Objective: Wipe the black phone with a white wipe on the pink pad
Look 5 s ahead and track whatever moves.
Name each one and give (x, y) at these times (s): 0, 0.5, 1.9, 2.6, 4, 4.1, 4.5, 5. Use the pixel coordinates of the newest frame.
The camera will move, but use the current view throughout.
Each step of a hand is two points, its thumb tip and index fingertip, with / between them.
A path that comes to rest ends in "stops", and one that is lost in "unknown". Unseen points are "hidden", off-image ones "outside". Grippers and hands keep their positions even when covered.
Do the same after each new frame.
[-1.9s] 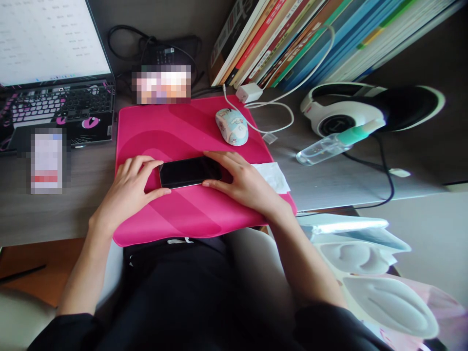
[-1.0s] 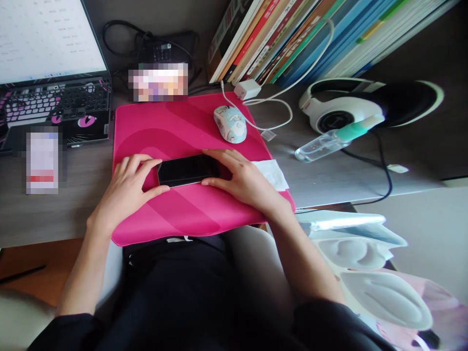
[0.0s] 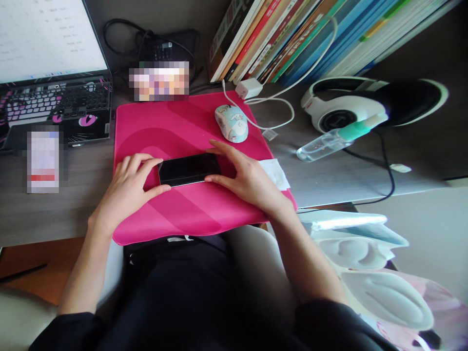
white wipe: (274, 174) (274, 174) (274, 174) (274, 174) (255, 173) (254, 170) (219, 170) (211, 164)
right hand: (207, 177)/(208, 140) (206, 178)/(199, 148) (206, 179)/(199, 152) (207, 178)/(199, 159) (252, 175)/(241, 168) (252, 169)/(241, 166) (221, 185)/(204, 176) (198, 187)/(199, 160)

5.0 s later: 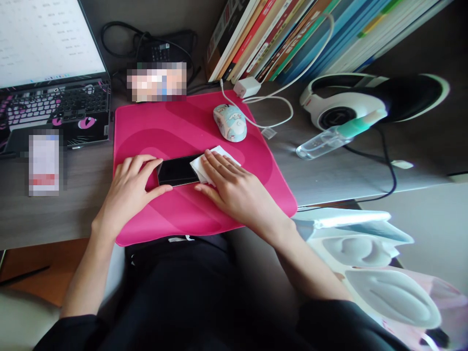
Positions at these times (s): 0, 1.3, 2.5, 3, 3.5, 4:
black phone: (184, 171) (180, 169) (193, 166) (200, 167) (193, 165) (183, 169)
white wipe: (210, 164) (199, 177) (179, 177) (164, 166) (172, 175) (209, 167)
left hand: (168, 186)/(166, 159) (169, 187)/(164, 161) (163, 187)/(161, 163) (156, 186)/(156, 161) (153, 186)/(159, 161) (164, 187)/(160, 160)
right hand: (197, 187)/(198, 161) (183, 204)/(186, 173) (163, 211)/(168, 176) (146, 200)/(149, 166) (159, 211)/(156, 182) (196, 187)/(194, 168)

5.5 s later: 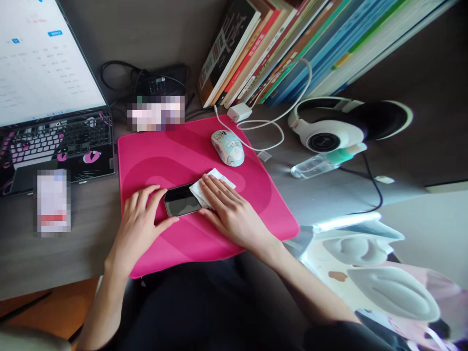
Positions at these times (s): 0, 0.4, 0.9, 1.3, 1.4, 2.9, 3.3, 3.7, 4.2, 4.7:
white wipe: (209, 188) (219, 203) (215, 198) (214, 198) (214, 198) (214, 200) (214, 199) (215, 196) stops
right hand: (200, 210)/(199, 182) (205, 229)/(205, 197) (204, 220)/(203, 193) (204, 219)/(203, 193) (204, 220)/(202, 192) (207, 218)/(201, 192) (206, 218)/(201, 192) (206, 215)/(203, 189) (203, 218)/(203, 192) (202, 211)/(201, 190)

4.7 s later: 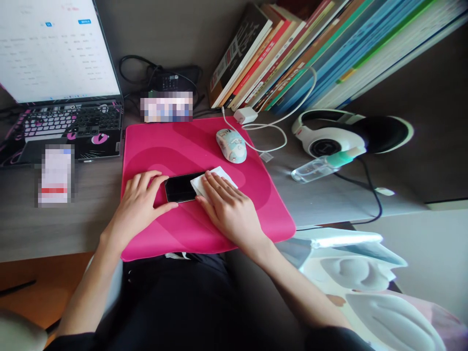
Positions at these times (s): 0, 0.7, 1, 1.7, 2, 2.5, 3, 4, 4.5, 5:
black phone: (183, 188) (177, 189) (180, 187) (175, 187) (185, 183) (180, 185) (178, 185) (206, 183) (196, 182) (190, 185)
white wipe: (211, 184) (201, 182) (204, 185) (196, 185) (195, 189) (189, 190) (190, 187) (172, 183) (178, 194) (211, 195)
left hand: (174, 204)/(169, 177) (176, 204)/(170, 178) (176, 203)/(170, 178) (175, 202)/(172, 177) (174, 203)/(171, 178) (173, 204)/(169, 179) (173, 204)/(168, 178) (163, 200)/(165, 176) (161, 199)/(166, 177) (174, 201)/(170, 176)
right hand: (199, 199)/(200, 179) (192, 202)/(189, 177) (194, 204)/(190, 185) (184, 207)/(182, 181) (185, 210)/(180, 192) (185, 207)/(175, 192) (183, 208)/(175, 189) (157, 213)/(158, 183) (173, 214)/(164, 199) (215, 205)/(202, 192)

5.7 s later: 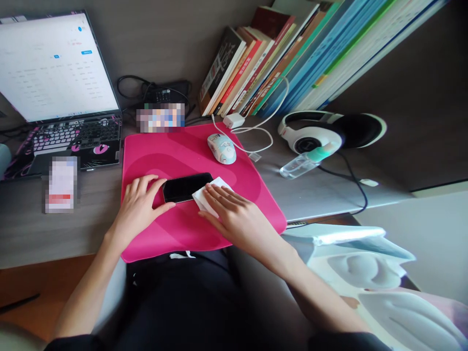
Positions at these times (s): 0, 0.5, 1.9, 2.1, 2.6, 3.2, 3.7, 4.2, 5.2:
black phone: (187, 188) (179, 189) (180, 187) (181, 187) (190, 185) (195, 185) (204, 185) (193, 185) (204, 183)
white wipe: (211, 195) (203, 182) (199, 192) (193, 193) (190, 198) (183, 198) (174, 189) (182, 197) (180, 188)
right hand: (201, 211)/(198, 191) (193, 204)/(193, 178) (184, 218)/(187, 190) (182, 218)/(181, 190) (176, 227)/(177, 196) (166, 228)/(166, 198) (159, 217)/(159, 191) (193, 207)/(169, 202) (171, 215)/(168, 187)

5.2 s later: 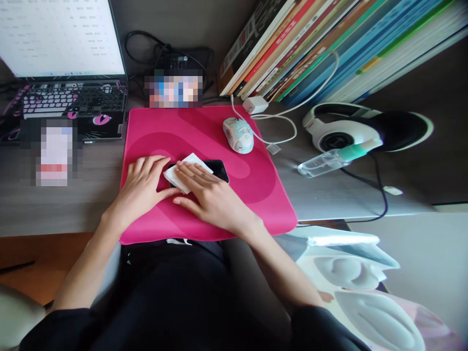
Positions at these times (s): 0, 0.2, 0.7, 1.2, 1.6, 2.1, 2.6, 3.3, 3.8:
black phone: (213, 170) (211, 171) (194, 172) (187, 175) (188, 174) (186, 175) (194, 173) (195, 172) (186, 174)
white wipe: (186, 172) (178, 174) (203, 185) (212, 167) (215, 177) (213, 166) (218, 186) (216, 189) (212, 167)
right hand: (173, 200)/(171, 170) (163, 207)/(161, 176) (202, 199)/(193, 184) (205, 184)/(203, 161) (207, 199)/(206, 171) (198, 189)/(200, 159) (206, 209)/(206, 180) (201, 212)/(205, 182) (197, 185)/(205, 158)

